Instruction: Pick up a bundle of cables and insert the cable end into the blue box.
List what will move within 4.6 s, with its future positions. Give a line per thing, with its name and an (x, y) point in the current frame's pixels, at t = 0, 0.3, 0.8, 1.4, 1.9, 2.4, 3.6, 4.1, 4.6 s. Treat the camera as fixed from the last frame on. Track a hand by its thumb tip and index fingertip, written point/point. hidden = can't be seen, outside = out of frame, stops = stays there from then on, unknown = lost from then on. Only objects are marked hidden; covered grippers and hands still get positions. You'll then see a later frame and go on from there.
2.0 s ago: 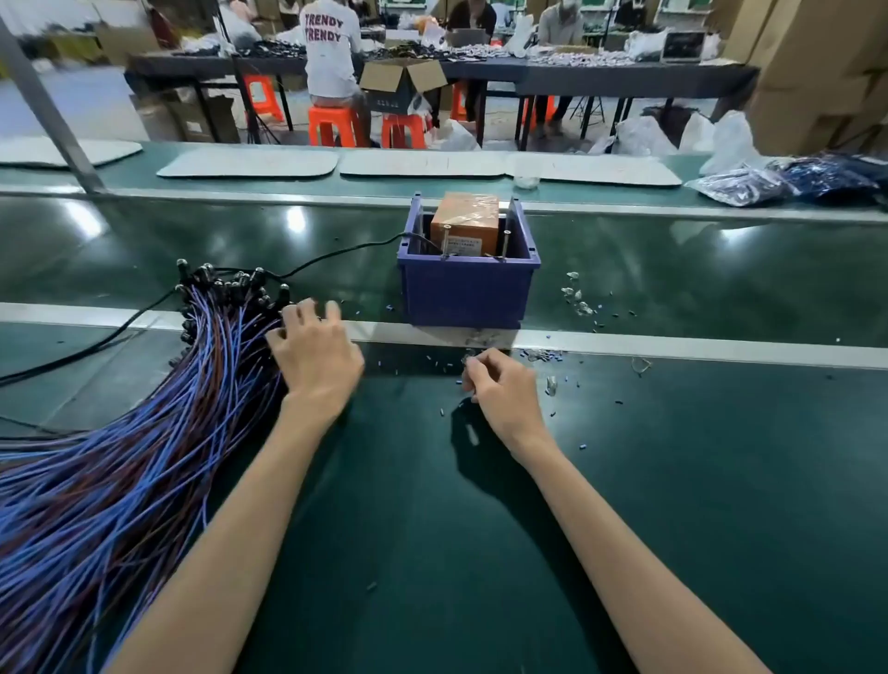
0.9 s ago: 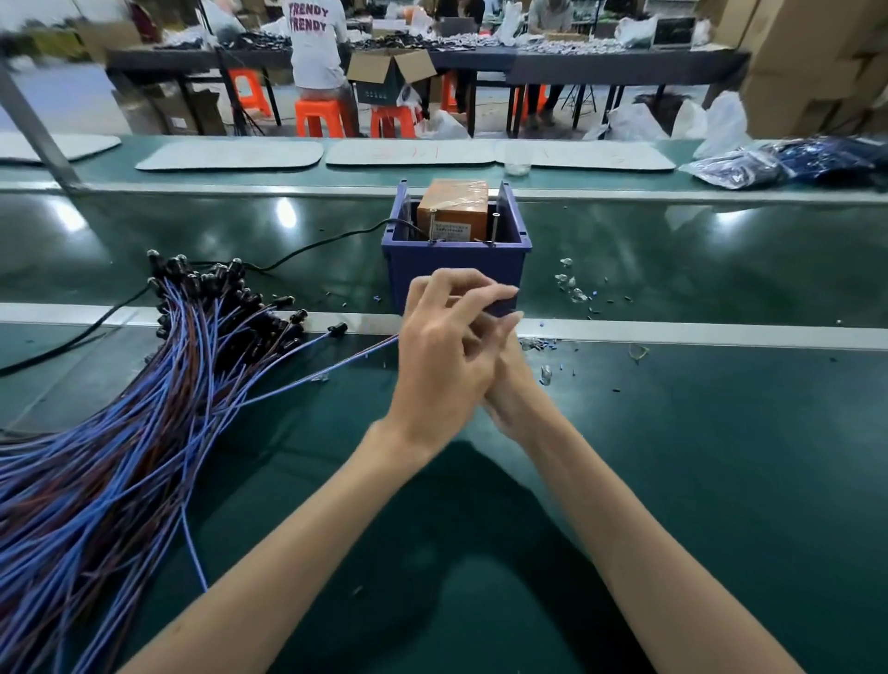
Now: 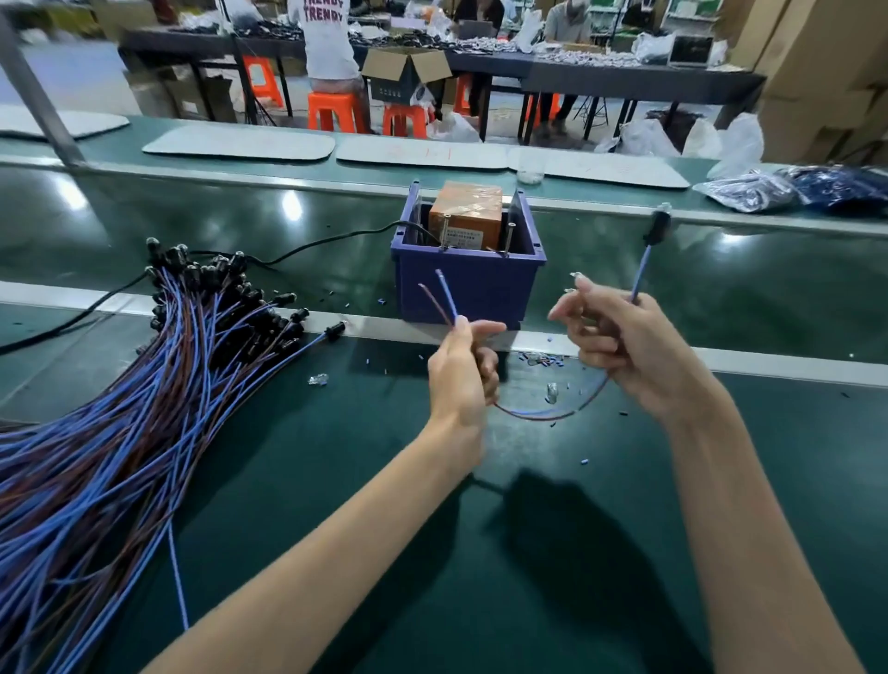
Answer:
blue and brown cable with indicator lamp: (562, 414) (536, 459) (531, 456) (521, 447) (518, 445) (522, 444) (512, 448) (549, 354) (570, 342)
left hand: (460, 316)/(504, 329) (485, 349)/(512, 382) (470, 349)/(508, 374) (487, 357)/(489, 395) (479, 363)/(470, 396) (472, 356)/(466, 392) (448, 347)/(466, 363) (426, 246)/(460, 270) (401, 243)/(418, 260)
right hand: (571, 280)/(550, 318) (493, 341)/(490, 352) (488, 333)/(482, 343) (521, 304)/(521, 314) (534, 310)/(539, 317) (567, 288)/(533, 303) (478, 332)/(486, 337) (540, 254)/(543, 248) (578, 280)/(563, 259)

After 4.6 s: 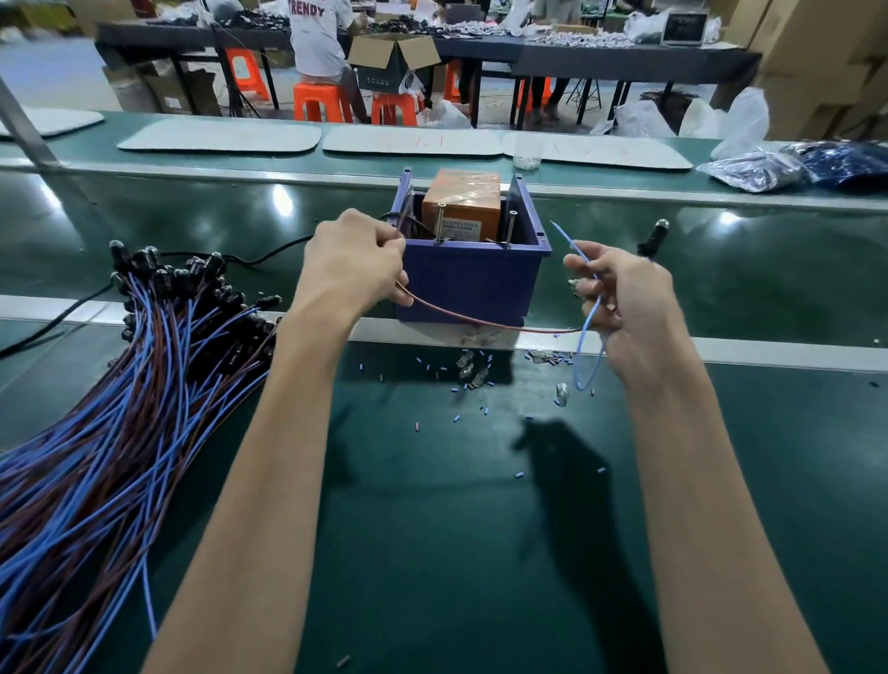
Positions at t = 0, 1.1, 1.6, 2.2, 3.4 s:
blue and brown cable with indicator lamp: (581, 341) (522, 365) (526, 362) (538, 358) (511, 392)
left hand: (392, 237)/(412, 255) (400, 248)/(409, 255) (405, 250)/(415, 259) (403, 257)/(412, 266) (444, 302)/(444, 312)
right hand: (588, 271)/(571, 249) (536, 272)/(526, 249) (538, 273)/(523, 254) (548, 275)/(527, 256) (571, 242)/(535, 278)

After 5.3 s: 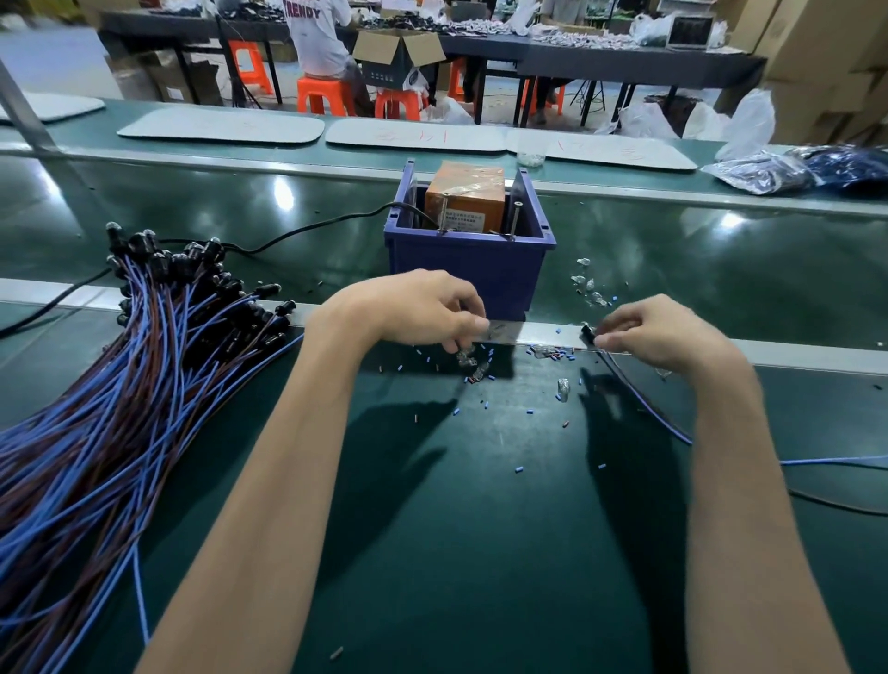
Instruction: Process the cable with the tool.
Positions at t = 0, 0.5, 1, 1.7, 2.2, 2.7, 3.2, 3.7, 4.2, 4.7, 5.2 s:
blue and brown cable with indicator lamp: (680, 435) (706, 457) stops
blue and brown cable with indicator lamp: hidden hidden hidden (384, 407) (570, 311) (642, 391) (599, 381) (599, 389) (586, 409) (576, 389) (591, 350)
left hand: (487, 320)/(486, 326) (525, 224)/(533, 232) (373, 318)/(356, 312) (503, 293)/(504, 281) (511, 303)/(559, 322) (569, 245)/(603, 282) (568, 255)/(589, 294) (574, 233)/(583, 300) (520, 231)/(559, 234) (495, 228)/(520, 241) (447, 230)/(464, 233)

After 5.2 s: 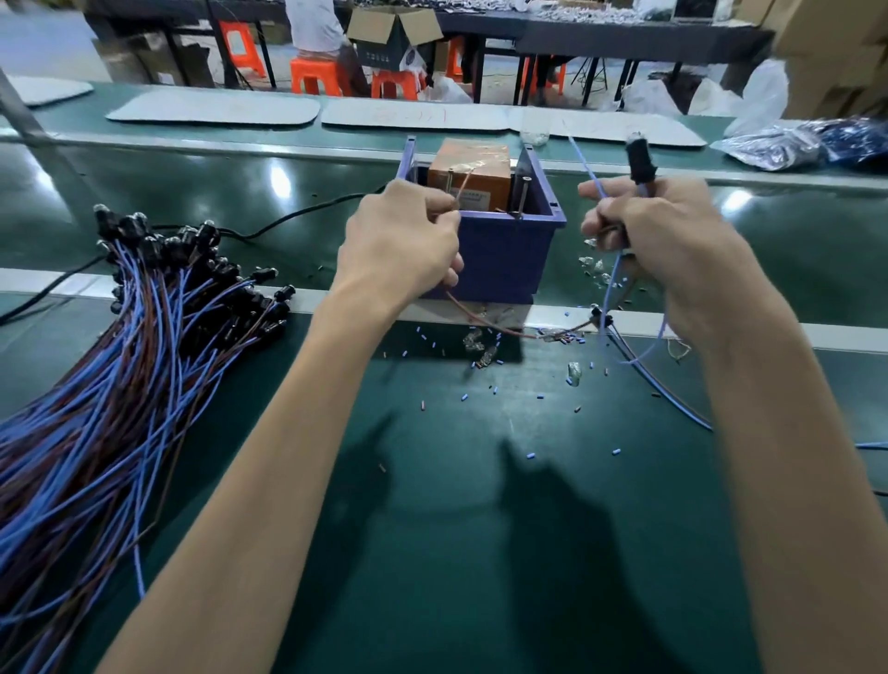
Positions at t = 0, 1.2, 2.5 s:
blue and brown cable with indicator lamp: (605, 331) (572, 313) (580, 306)
left hand: (453, 206)/(471, 209) (411, 232)/(431, 236) (393, 220)/(410, 229)
right hand: (606, 211)/(571, 199) (560, 228)/(540, 218) (556, 229)/(538, 223)

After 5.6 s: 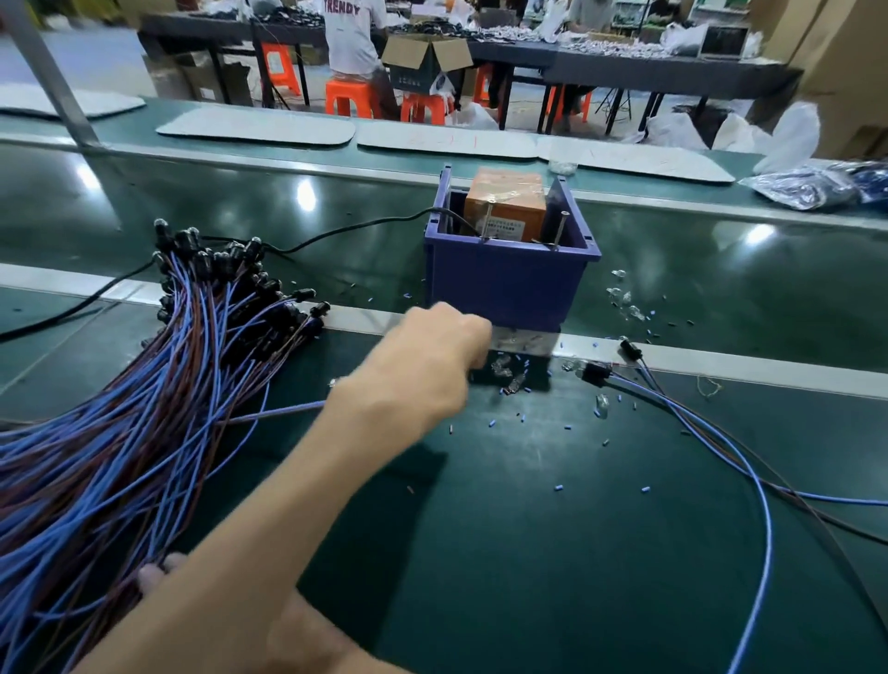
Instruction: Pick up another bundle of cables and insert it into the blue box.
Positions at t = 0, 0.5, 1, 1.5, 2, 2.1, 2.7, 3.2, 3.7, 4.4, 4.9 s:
blue and brown cable with indicator lamp: hidden hidden hidden (535, 298) (510, 438) (526, 451) (551, 428) (538, 418) (542, 406) (544, 425) (562, 441)

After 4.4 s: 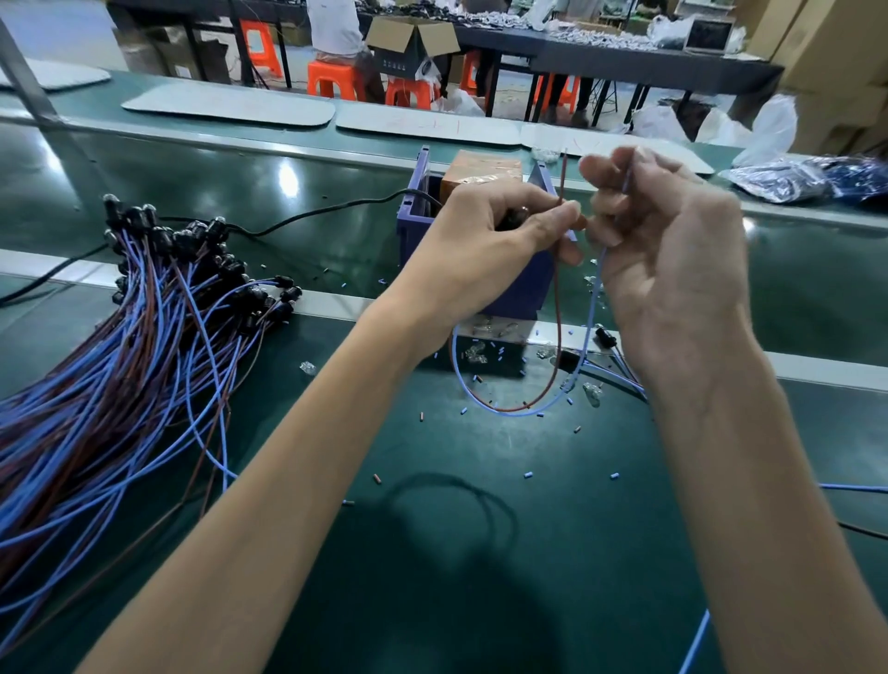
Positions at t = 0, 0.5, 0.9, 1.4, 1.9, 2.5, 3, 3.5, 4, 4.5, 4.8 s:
blue and brown cable with indicator lamp: (513, 411) (530, 428) (543, 436) (514, 432) (513, 420) (480, 378) (470, 375) (479, 378) stops
left hand: (563, 210)/(572, 229) (605, 237)/(592, 276) (629, 268)/(620, 293) (614, 278)/(610, 294) (571, 243)/(569, 262) (459, 179)/(481, 215) (436, 221)/(433, 223) (437, 232)/(452, 229) (426, 239)/(458, 239) (428, 246)/(459, 247) (429, 247)/(463, 248)
right hand: (616, 168)/(614, 163) (624, 154)/(652, 140) (627, 155)/(659, 150) (641, 170)/(664, 164) (548, 215)/(539, 254) (596, 186)/(590, 190) (581, 247)/(573, 224) (578, 263)/(563, 237) (571, 267)/(552, 242) stops

